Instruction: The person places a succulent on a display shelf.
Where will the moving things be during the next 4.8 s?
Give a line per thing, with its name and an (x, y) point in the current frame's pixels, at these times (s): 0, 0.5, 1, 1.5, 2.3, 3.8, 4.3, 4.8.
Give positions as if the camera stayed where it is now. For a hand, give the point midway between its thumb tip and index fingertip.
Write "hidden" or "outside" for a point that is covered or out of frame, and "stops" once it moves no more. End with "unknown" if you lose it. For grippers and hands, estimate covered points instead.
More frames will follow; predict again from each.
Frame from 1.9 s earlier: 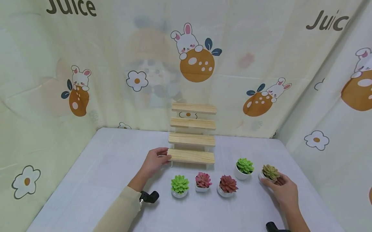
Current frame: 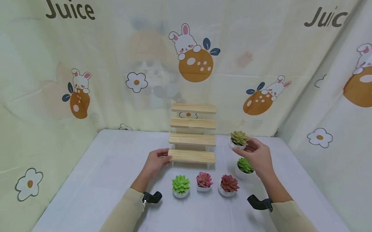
olive-green succulent in white pot: (238, 140) (220, 132) (205, 123) (194, 116) (186, 103) (184, 100) stops
right hand: (241, 141) (224, 133) (210, 124) (200, 119) (192, 105) (191, 103) (202, 106) (220, 117)

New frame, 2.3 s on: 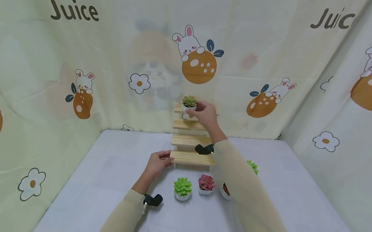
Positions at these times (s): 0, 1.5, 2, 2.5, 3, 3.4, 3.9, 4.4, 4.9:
right hand: (194, 107) (193, 104) (205, 108) (223, 119) (243, 137) (252, 153) (254, 165) (253, 166) (252, 168)

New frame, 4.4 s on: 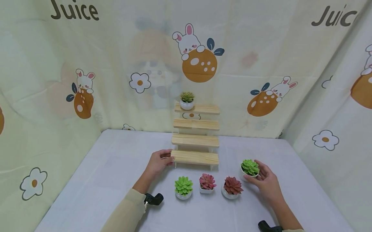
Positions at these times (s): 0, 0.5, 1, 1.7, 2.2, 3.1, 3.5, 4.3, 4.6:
bright green succulent in tall white pot: (249, 170) (249, 170) (249, 169) (243, 152) (232, 138) (216, 117) (212, 110) (213, 103) (212, 101)
right hand: (254, 165) (253, 167) (252, 165) (247, 149) (236, 135) (222, 115) (217, 109) (219, 101) (219, 101)

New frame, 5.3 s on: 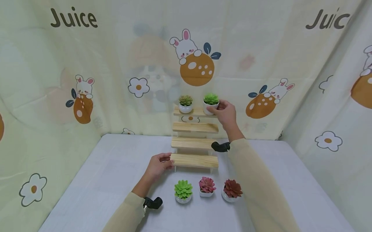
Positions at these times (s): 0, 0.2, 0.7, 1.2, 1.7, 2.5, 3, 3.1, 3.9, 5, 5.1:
dark red succulent in round white pot: (232, 191) (232, 191) (232, 191) (232, 191) (232, 191) (232, 191) (232, 191) (232, 191) (231, 191) (227, 176) (226, 173)
right hand: (217, 104) (218, 105) (222, 110) (225, 123) (231, 144) (233, 180) (236, 185) (235, 185) (233, 187) (229, 173) (228, 171)

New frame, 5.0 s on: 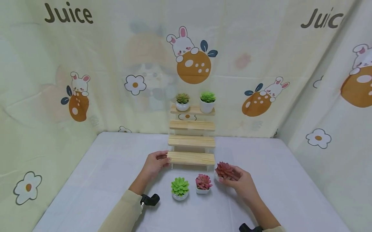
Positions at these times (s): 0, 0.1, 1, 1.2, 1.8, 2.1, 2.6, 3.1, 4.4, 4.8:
dark red succulent in round white pot: (224, 173) (222, 170) (211, 150) (205, 145) (193, 133) (191, 128) (188, 122) (184, 120) stops
right hand: (226, 170) (225, 168) (214, 149) (210, 144) (199, 133) (196, 129) (192, 123) (189, 120) (190, 120) (197, 125)

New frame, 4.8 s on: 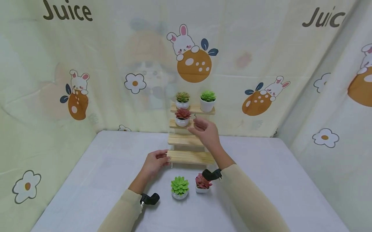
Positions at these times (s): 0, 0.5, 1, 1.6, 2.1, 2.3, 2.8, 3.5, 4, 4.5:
pink succulent in square white pot: (203, 183) (203, 183) (203, 183) (203, 183) (203, 183) (203, 183) (204, 181) (205, 168) (205, 159) (207, 147)
right hand: (197, 124) (204, 140) (208, 165) (209, 179) (208, 181) (208, 181) (209, 180) (211, 167) (211, 158) (213, 145)

